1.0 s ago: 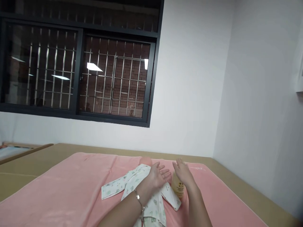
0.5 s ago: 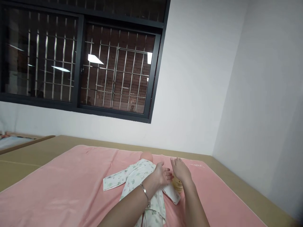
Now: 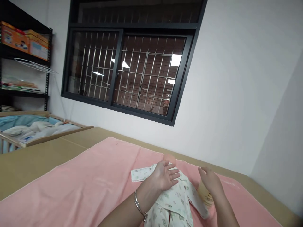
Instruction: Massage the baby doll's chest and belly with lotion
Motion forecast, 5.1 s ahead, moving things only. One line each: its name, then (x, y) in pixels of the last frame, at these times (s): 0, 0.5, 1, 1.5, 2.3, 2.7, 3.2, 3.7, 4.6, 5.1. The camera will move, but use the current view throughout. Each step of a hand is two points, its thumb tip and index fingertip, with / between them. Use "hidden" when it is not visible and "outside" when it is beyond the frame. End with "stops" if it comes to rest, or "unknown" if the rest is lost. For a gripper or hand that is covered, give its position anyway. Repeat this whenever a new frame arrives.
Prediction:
left hand: (169, 161)/(175, 164) (157, 151)/(166, 149) (177, 162)/(193, 165) (170, 165)/(188, 165) (179, 167)/(196, 172) (163, 155)/(182, 157) (161, 150)/(174, 149) (182, 175)/(200, 178) unknown
right hand: (199, 166)/(198, 166) (146, 212)/(150, 173) (179, 167)/(177, 156) (157, 195)/(158, 170) (177, 182)/(174, 161) (147, 203)/(146, 183) (160, 189)/(163, 167) (185, 189)/(183, 163) (183, 186)/(181, 162) (170, 174)/(170, 166)

